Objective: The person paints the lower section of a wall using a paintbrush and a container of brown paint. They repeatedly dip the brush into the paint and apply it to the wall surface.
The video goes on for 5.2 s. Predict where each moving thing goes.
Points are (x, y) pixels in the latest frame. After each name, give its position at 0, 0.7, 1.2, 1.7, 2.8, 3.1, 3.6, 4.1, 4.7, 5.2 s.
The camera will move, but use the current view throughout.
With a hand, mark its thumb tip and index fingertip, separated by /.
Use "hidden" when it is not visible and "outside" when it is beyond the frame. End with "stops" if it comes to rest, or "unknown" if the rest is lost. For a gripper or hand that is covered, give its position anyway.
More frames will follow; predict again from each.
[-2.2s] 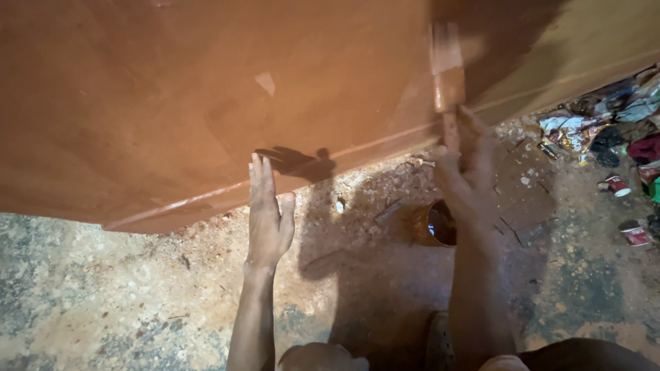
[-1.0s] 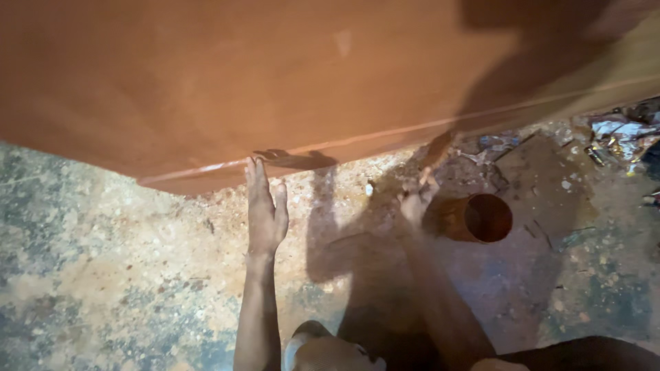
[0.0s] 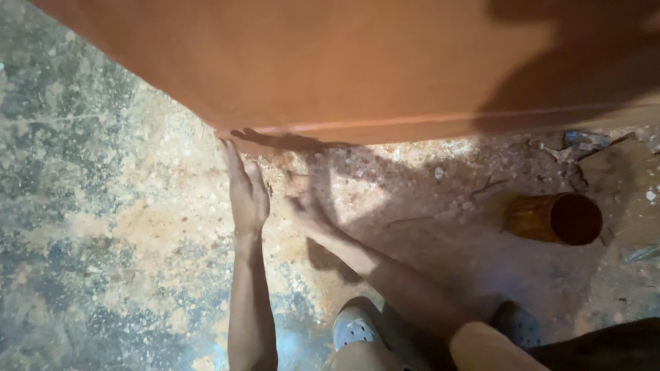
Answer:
wide paintbrush with wooden handle: (295, 170) (430, 165) (304, 177) (391, 160) (345, 183) (439, 153) (492, 152) (514, 151) (372, 190) (572, 147)
left hand: (252, 164)/(226, 140) (237, 158)/(216, 137) (243, 161)/(229, 139) (234, 155)/(227, 135) (257, 160)/(234, 141) (349, 171)/(329, 141) (384, 171)/(360, 142) (382, 167)/(360, 140) (380, 167)/(360, 139) (393, 168)/(371, 138)
right hand: (293, 192)/(303, 163) (392, 188)/(403, 175) (307, 208)/(306, 190) (374, 191)/(384, 176) (361, 205)/(371, 187) (441, 188)/(445, 173) (476, 183)/(490, 173) (507, 173)/(510, 171) (389, 216)/(386, 200) (594, 179)/(591, 160)

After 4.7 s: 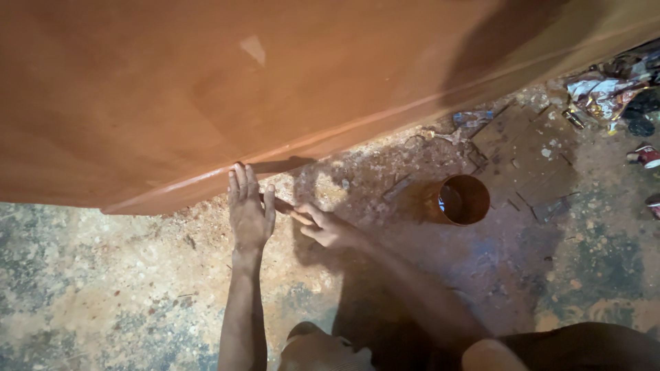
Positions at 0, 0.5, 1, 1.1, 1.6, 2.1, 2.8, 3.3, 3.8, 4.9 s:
wide paintbrush with wooden handle: (285, 208) (449, 125) (427, 140) (401, 148) (531, 111) (441, 129) (428, 133) (431, 138) (513, 114) (485, 174)
left hand: (271, 187)/(246, 165) (282, 185)/(256, 162) (367, 174)/(350, 131) (389, 170)/(373, 127) (368, 180)/(347, 145) (363, 176)/(341, 143) (358, 174)/(339, 145) (359, 174)/(339, 146) (360, 174)/(340, 145) (402, 194)/(388, 170)
right hand: (306, 229)/(302, 215) (475, 148)/(468, 133) (434, 171)/(431, 150) (424, 174)/(420, 155) (523, 142)/(532, 128) (462, 159)/(455, 150) (453, 165)/(448, 162) (455, 165)/(451, 153) (510, 140)/(510, 134) (520, 201)/(505, 175)

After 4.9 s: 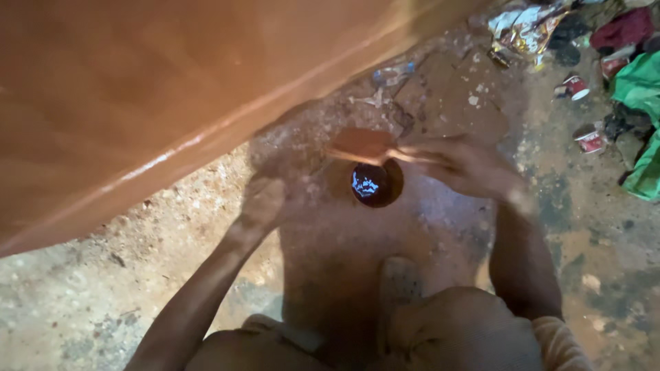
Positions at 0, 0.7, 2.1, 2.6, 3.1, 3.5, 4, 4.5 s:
wide paintbrush with wooden handle: (375, 148) hidden (438, 70) (392, 83) (286, 162) (399, 90) (284, 148) (329, 107)
round container of brown paint: (374, 181) (382, 177) (348, 250) stops
left hand: (303, 181)/(287, 154) (362, 177)/(357, 175) (266, 165)/(234, 145) (239, 149)/(203, 140) (233, 153)/(200, 142) (230, 152)/(198, 143) (224, 152)/(198, 141) (222, 149)/(193, 139)
right hand: (415, 172)/(395, 147) (393, 189)/(397, 189) (416, 114)/(416, 116) (389, 124)/(392, 105) (320, 162)/(315, 157) (387, 128)/(387, 118) (301, 158)/(295, 152) (343, 158)/(336, 147)

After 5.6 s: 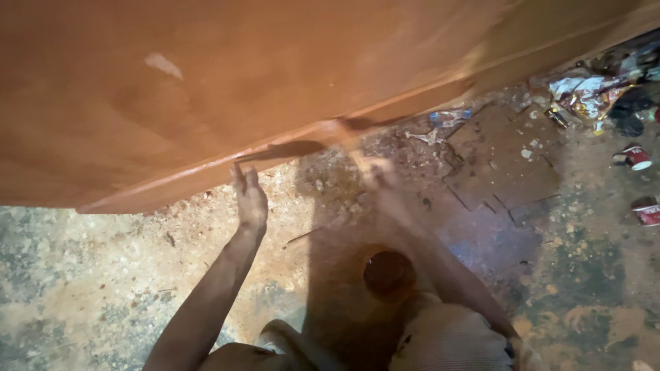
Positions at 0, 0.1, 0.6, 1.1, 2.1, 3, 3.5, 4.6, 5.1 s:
wide paintbrush with wooden handle: (348, 141) (399, 127) (324, 166) (478, 104) (454, 116) (543, 101) (502, 104) (371, 146) (344, 146)
left hand: (252, 169)/(236, 163) (256, 167)/(240, 159) (260, 164)/(243, 157) (267, 165)/(249, 156) (267, 163)/(251, 154) (269, 162)/(252, 152) (263, 161)/(246, 151) (252, 159)/(238, 149) (209, 168)/(199, 157)
right hand: (361, 175)/(361, 167) (402, 168)/(406, 159) (350, 198)/(347, 188) (470, 142)/(474, 128) (481, 156)/(472, 148) (522, 134)/(527, 122) (501, 137)/(500, 134) (405, 174)/(404, 170) (350, 180)/(350, 172)

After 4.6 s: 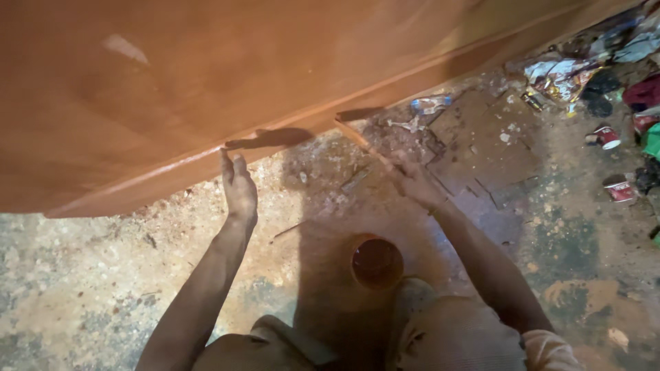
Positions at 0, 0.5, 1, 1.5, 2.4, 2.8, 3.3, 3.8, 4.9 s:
wide paintbrush with wooden handle: (359, 139) (332, 139) (322, 129) (233, 157) (394, 116) (345, 122) (347, 177) (289, 166) (330, 126)
round container of brown paint: (375, 262) (375, 262) (375, 262) (375, 262) (375, 262) (376, 271) (333, 200) (318, 207) (318, 207)
left hand: (239, 157)/(223, 148) (194, 169)/(182, 159) (136, 192)/(132, 181) (94, 216)/(94, 203) (302, 238)/(302, 230) (355, 269)/(357, 250) (314, 213)/(315, 208) (165, 187)/(159, 158) (8, 151)/outside
right hand: (394, 165)/(392, 161) (340, 174)/(339, 166) (321, 178)/(326, 159) (271, 211)/(259, 173) (401, 163)/(405, 136) (357, 172)/(361, 156) (392, 213)/(382, 193) (356, 192)/(335, 156) (322, 173)/(330, 142)

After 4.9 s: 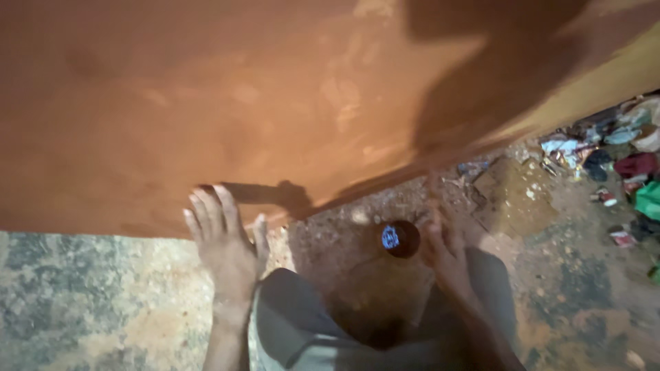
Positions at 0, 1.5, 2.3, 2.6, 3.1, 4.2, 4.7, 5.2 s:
wide paintbrush with wooden handle: (433, 191) (321, 197) (335, 205) (380, 114) (330, 204) (255, 192) (303, 215) (359, 224)
left hand: (263, 212)/(217, 184) (218, 227)/(168, 199) (225, 229)/(172, 200) (219, 212)/(151, 185) (198, 199)/(136, 183) (188, 201)/(133, 178) (184, 206)/(127, 178) (187, 198)/(127, 173)
right hand: (430, 224)/(432, 202) (363, 240)/(350, 223) (369, 238)/(359, 217) (414, 216)/(413, 179) (378, 265)/(362, 231) (318, 291)/(303, 257) (365, 281)/(346, 235) (381, 254)/(377, 240)

